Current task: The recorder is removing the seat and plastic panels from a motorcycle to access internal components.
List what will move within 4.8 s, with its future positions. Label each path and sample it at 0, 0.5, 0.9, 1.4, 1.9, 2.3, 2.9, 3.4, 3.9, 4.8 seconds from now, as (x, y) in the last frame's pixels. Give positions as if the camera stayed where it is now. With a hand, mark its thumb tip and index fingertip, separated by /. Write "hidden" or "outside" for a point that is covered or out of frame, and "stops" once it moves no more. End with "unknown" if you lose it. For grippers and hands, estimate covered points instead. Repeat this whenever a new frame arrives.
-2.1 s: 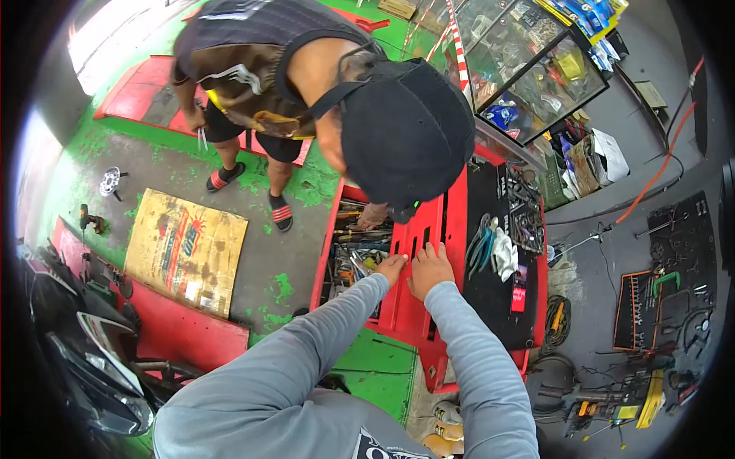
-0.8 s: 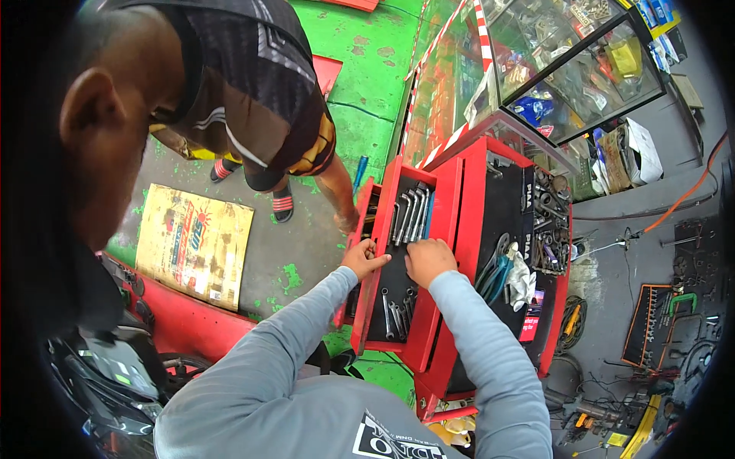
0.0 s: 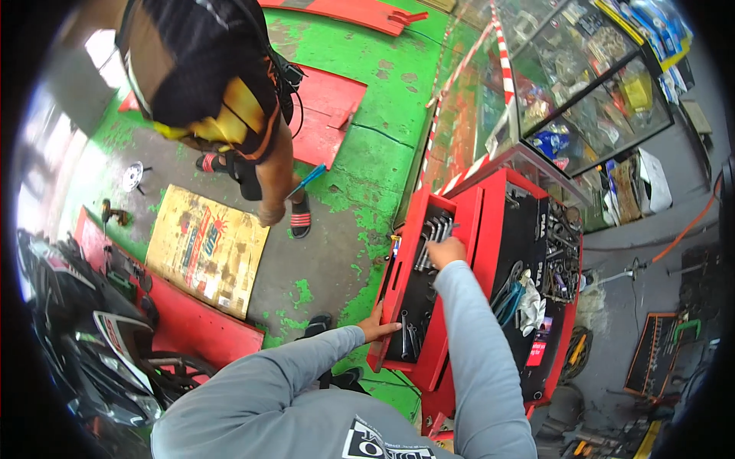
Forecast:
L-shaped metal socket wrench: (436, 233) (433, 329) (372, 414) outside outside outside (113, 419) (109, 374) (120, 327) (121, 325)
red tool cart drawer: (413, 281) (422, 335) (420, 385) hidden hidden hidden hidden hidden hidden hidden
left hand: (400, 325)/(384, 303) (426, 334)/(414, 314) (287, 392)/(276, 386) outside outside outside outside (110, 431)/(110, 429) (101, 394)/(101, 390) (82, 343)/(81, 337)
right hand: (432, 244)/(441, 250) (420, 340)/(424, 336) (354, 417)/(357, 416) (295, 429)/(294, 415) outside outside (107, 414)/(113, 415) (105, 372)/(110, 372) (118, 325)/(122, 326) (138, 324)/(141, 321)

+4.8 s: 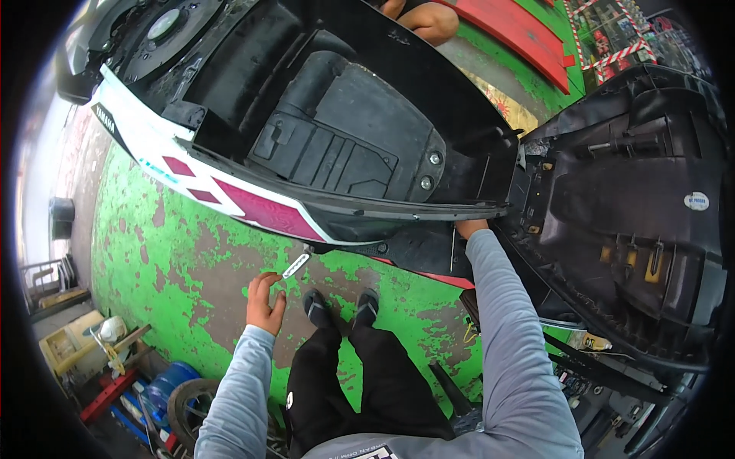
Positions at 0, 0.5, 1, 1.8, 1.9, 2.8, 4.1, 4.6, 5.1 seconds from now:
L-shaped metal socket wrench: (459, 213) (461, 210) (449, 218) (451, 216) (450, 217) (455, 218) (460, 243) stops
left hand: (280, 297)/(277, 281) (303, 274)/(298, 261) (302, 270)/(296, 258) stops
right hand: (453, 208)/(456, 203) (468, 207)/(471, 199) (465, 199)/(460, 194) (467, 193)/(464, 189) (468, 195)/(463, 192) (467, 200)/(464, 190) (437, 196)/(441, 196) (453, 223)/(460, 219) (467, 255)/(472, 247)

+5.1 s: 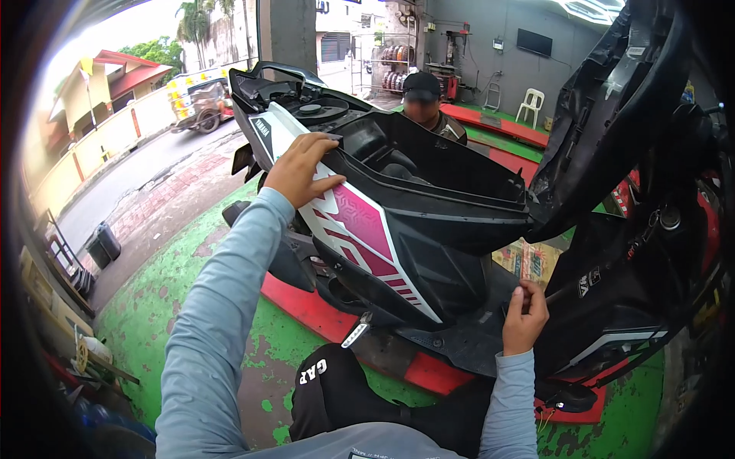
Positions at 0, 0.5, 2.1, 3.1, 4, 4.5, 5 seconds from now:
black motorcycle seat: (603, 120) (603, 120) (637, 18) (649, 107) (616, 32) outside (354, 204)
left hand: (338, 177)/(331, 143) (335, 176)/(332, 166) (375, 209)/(378, 204) (395, 143)/(400, 146) (428, 155)/(423, 159) outside (261, 96)/(258, 122)
right hand: (519, 292)/(522, 285) (472, 336)/(478, 330) (664, 95)/(692, 116) unknown

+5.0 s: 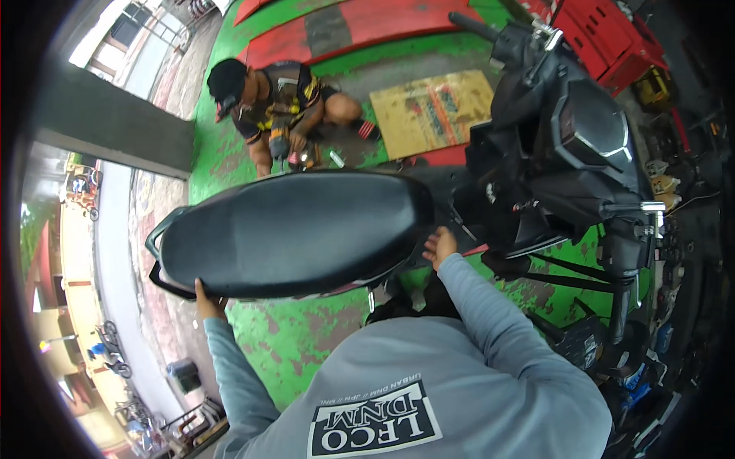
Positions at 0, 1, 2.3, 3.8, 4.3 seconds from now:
black motorcycle seat: (299, 233) (289, 227) (287, 221) (284, 243) (297, 231)
black plastic center cover panel: (395, 270) (395, 270) (395, 270) (456, 170) (442, 192)
left hand: (196, 277)/(207, 275) (179, 272)/(185, 265) (169, 273)/(174, 264) (194, 310)/(192, 297) (206, 287)/(208, 281)
right hand: (438, 231)/(436, 231) (317, 286)/(306, 293) (313, 291)/(307, 296) (436, 215)/(431, 224) (450, 296)/(444, 312)

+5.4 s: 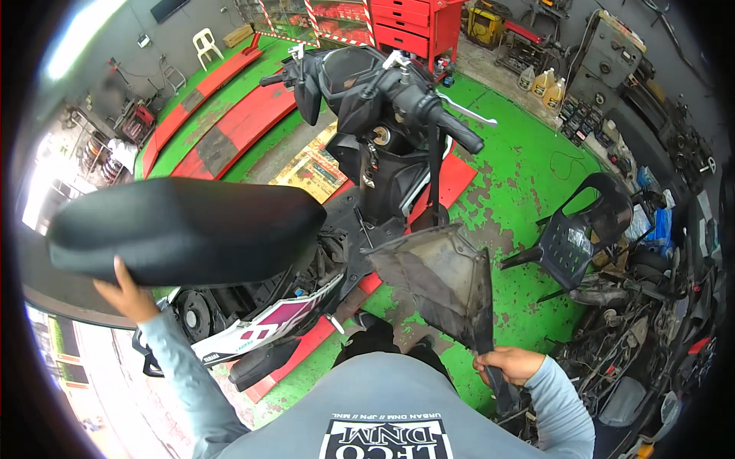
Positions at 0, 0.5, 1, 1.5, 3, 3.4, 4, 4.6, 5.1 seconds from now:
black motorcycle seat: (189, 229) (224, 142) hidden hidden (299, 132) stops
black plastic center cover panel: (442, 275) (518, 331) (530, 351) (593, 364) (596, 381) (588, 371) (597, 391) stops
left hand: (114, 258)/(99, 260) (184, 83)/(143, 82) unknown
right hand: (481, 359)/(479, 371) (503, 394)/(494, 399) (502, 398)/(494, 402) (537, 436)/(520, 444) (569, 451)/(568, 452) (552, 448)/(560, 445) (589, 443)/(608, 441) (553, 376)/(571, 363) (373, 269)/(370, 279)

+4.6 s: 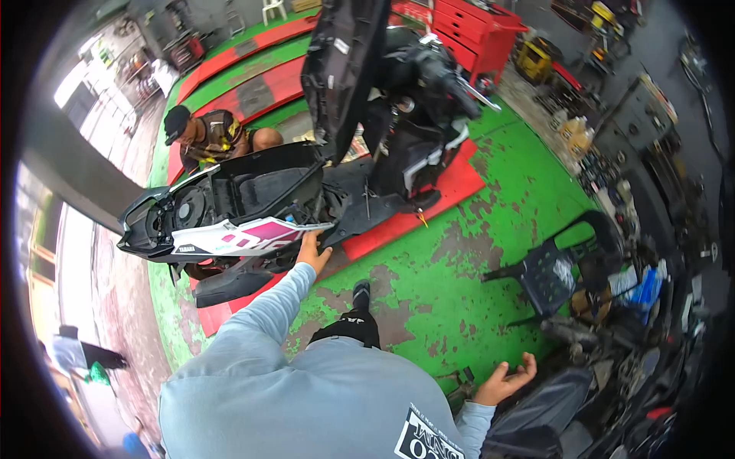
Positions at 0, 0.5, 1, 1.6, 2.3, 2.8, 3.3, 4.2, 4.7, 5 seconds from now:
black motorcycle seat: (345, 69) (345, 69) (346, 59) (321, 57) (326, 12) (302, 74) (428, 96) outside outside outside
left hand: (331, 250)/(323, 230) (305, 134)/(294, 121) (401, 78)/(375, 40) (360, 69)/(344, 46) (310, 73)/(297, 56) (289, 82)/(254, 53) (400, 108)/(348, 12) outside outside outside
right hand: (506, 367)/(528, 357) (364, 211)/(358, 221) (303, 162)/(294, 173) (265, 194)/(263, 205) (388, 210)/(382, 218) (421, 225)/(412, 230) (462, 252)/(450, 236) unknown

